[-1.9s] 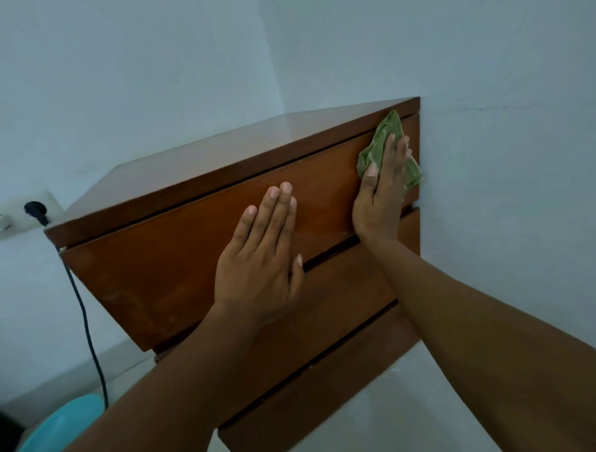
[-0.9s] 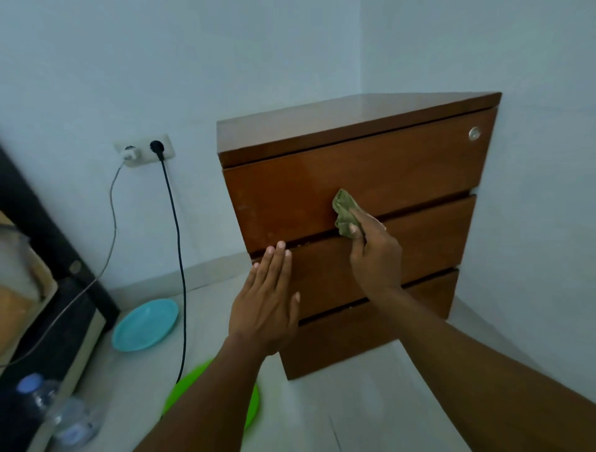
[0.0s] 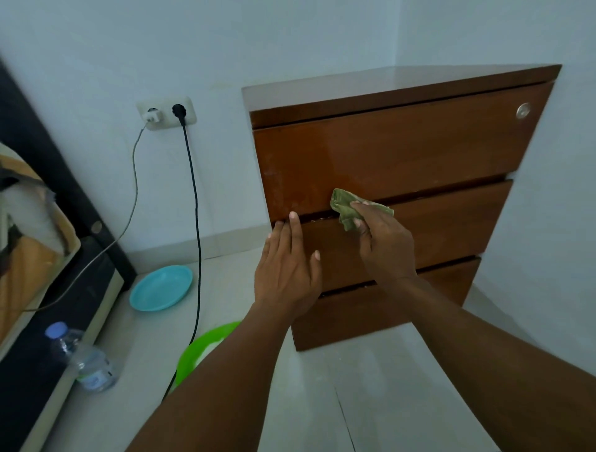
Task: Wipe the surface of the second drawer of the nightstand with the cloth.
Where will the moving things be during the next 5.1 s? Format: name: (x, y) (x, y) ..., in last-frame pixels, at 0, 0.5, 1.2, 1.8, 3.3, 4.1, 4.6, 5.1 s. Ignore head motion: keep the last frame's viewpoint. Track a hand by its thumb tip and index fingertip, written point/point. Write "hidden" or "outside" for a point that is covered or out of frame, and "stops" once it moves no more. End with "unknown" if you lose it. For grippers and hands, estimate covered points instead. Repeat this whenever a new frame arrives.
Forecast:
green striped cloth: (350, 207) (354, 204) (338, 231) (390, 219) (466, 158) (334, 247) (396, 232) (476, 207)
wooden drawer: (410, 235) (415, 236) (433, 258) (445, 255) (417, 261) (421, 255) (415, 271) (416, 259)
left hand: (317, 248)/(291, 212) (319, 255)/(295, 205) (311, 272)/(290, 216) (360, 257)/(334, 212) (412, 239)/(399, 194) (326, 262)/(317, 220) (374, 252)/(359, 211) (436, 242)/(428, 196)
right hand: (361, 219)/(357, 202) (365, 215)/(360, 199) (320, 246)/(313, 233) (368, 241)/(360, 223) (492, 147)/(471, 160) (334, 228)/(334, 230) (406, 217)/(403, 220) (498, 193)/(489, 205)

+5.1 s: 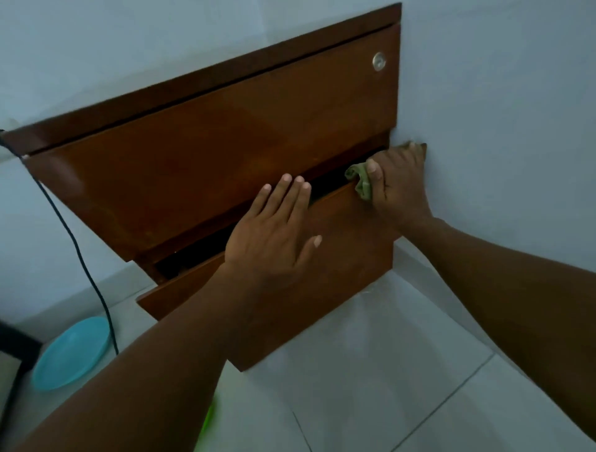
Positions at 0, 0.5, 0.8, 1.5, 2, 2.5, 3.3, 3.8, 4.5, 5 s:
green striped cloth: (362, 177) (335, 208) (282, 232) (322, 219) (380, 207) (308, 231) (214, 271) (291, 224) (370, 206) (298, 274)
wooden drawer: (321, 247) (293, 239) (288, 232) stops
left hand: (322, 231)/(304, 181) (263, 242)/(275, 197) (240, 252)/(256, 210) (284, 245)/(295, 209) (300, 246)/(312, 208) (210, 284)/(221, 246) (159, 313)/(178, 267) (240, 280)/(251, 238) (276, 276)/(285, 236) (238, 357)/(231, 318)
right hand: (377, 157)/(374, 171) (361, 204)/(348, 205) (298, 229)/(298, 216) (322, 218)/(344, 205) (378, 207)/(395, 206) (315, 228)/(320, 219) (200, 276)/(228, 246) (287, 229)/(312, 209) (374, 215)/(381, 206) (304, 274)/(303, 265)

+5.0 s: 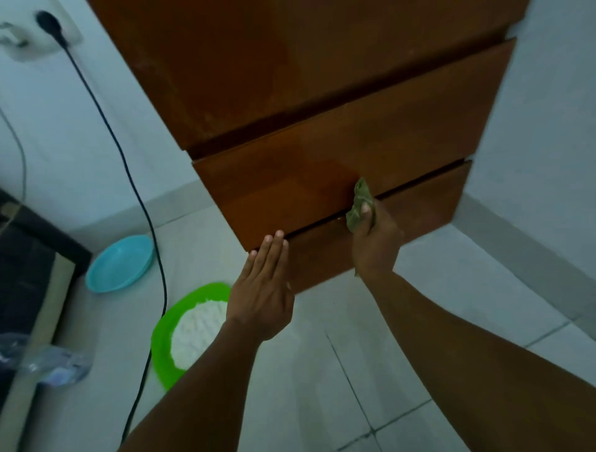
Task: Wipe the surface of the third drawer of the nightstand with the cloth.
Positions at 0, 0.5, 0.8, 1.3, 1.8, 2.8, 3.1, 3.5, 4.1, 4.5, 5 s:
green striped cloth: (360, 204) (338, 224) (337, 225) (334, 239) (329, 244) (317, 246) (323, 245) (374, 223) (440, 186) (446, 182) (361, 224)
wooden drawer: (386, 222) (386, 222) (386, 222) (369, 229) (371, 235) (379, 247) (376, 246) (378, 247) (397, 233) (398, 230) (375, 248)
left hand: (289, 282)/(282, 242) (306, 278)/(276, 245) (306, 272)/(275, 241) (301, 274)/(270, 237) (306, 261)/(271, 233) (285, 288)/(273, 255) (292, 284)/(280, 255) (346, 255)/(331, 228) (401, 228)/(385, 200) (397, 234)/(386, 198) (314, 283)/(304, 244)
right hand: (370, 204)/(367, 196) (348, 223)/(346, 214) (346, 222)/(341, 213) (344, 235)/(338, 224) (339, 242)/(334, 228) (294, 266)/(290, 246) (303, 261)/(296, 244) (361, 227)/(354, 216) (442, 185)/(433, 181) (455, 168)/(444, 181) (370, 207)/(371, 202)

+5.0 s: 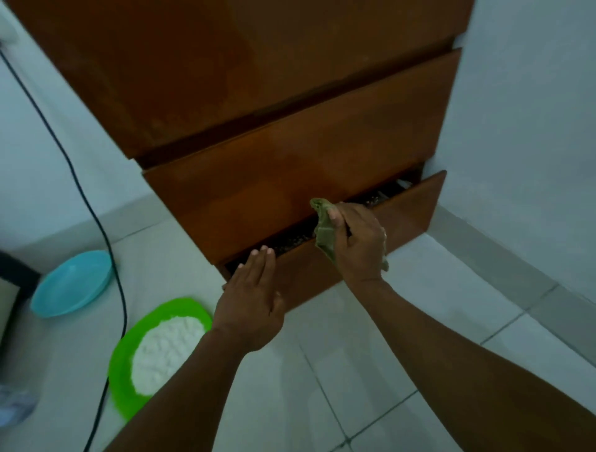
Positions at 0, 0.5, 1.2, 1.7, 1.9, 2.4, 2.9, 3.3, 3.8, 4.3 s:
green striped cloth: (326, 230) (290, 258) (351, 216) (356, 207) (356, 215) (324, 252) (276, 266) (325, 245) (405, 205) (363, 235)
wooden drawer: (340, 253) (337, 257) (332, 255) (321, 241) (332, 237) stops
left hand: (280, 293)/(270, 252) (248, 318)/(241, 270) (309, 291)/(302, 248) (302, 287)/(301, 247) (304, 288)/(302, 247) (258, 302)/(261, 260) (228, 314)/(244, 272) (275, 295)/(277, 260) (321, 277)/(320, 246) (282, 285)/(292, 252)
right hand: (334, 213)/(335, 207) (264, 278)/(261, 248) (350, 221)/(364, 198) (350, 205)/(375, 192) (356, 212)/(374, 209) (353, 246)/(352, 249) (269, 274)/(290, 262) (316, 251)/(338, 246) (399, 211)/(411, 209) (375, 237)/(370, 234)

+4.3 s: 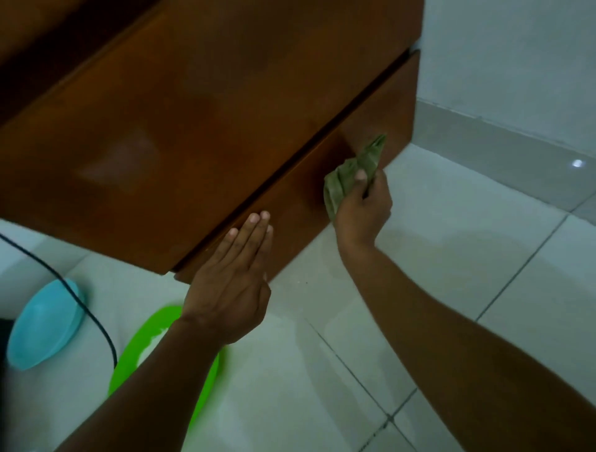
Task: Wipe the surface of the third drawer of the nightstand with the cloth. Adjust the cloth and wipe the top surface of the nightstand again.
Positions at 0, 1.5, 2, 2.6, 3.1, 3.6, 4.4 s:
green striped cloth: (350, 175) (405, 113) (356, 209) (277, 239) (366, 150) (379, 155) (262, 200)
left hand: (264, 271)/(265, 225) (312, 253)/(303, 211) (262, 276)/(272, 228) (228, 297)/(246, 250) (252, 287)/(265, 237) (269, 283)/(268, 229) (177, 129)/(204, 141)
right hand: (366, 174)/(360, 172) (394, 127)/(406, 122) (374, 209)/(376, 198) (279, 241)/(301, 227) (363, 152)/(379, 147) (396, 133)/(402, 137) (220, 127)/(224, 141)

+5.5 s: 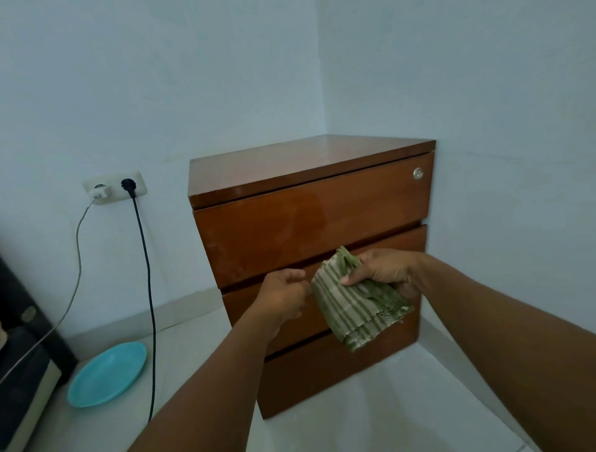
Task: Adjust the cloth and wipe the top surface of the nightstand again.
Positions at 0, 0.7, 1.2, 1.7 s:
green striped cloth: (359, 300) (378, 241) outside (394, 72)
left hand: (310, 286)/(307, 275) (338, 222)/(333, 228) outside (351, 74)/(349, 74)
right hand: (343, 288)/(337, 288) (382, 215)/(380, 216) outside (393, 66)/(390, 71)

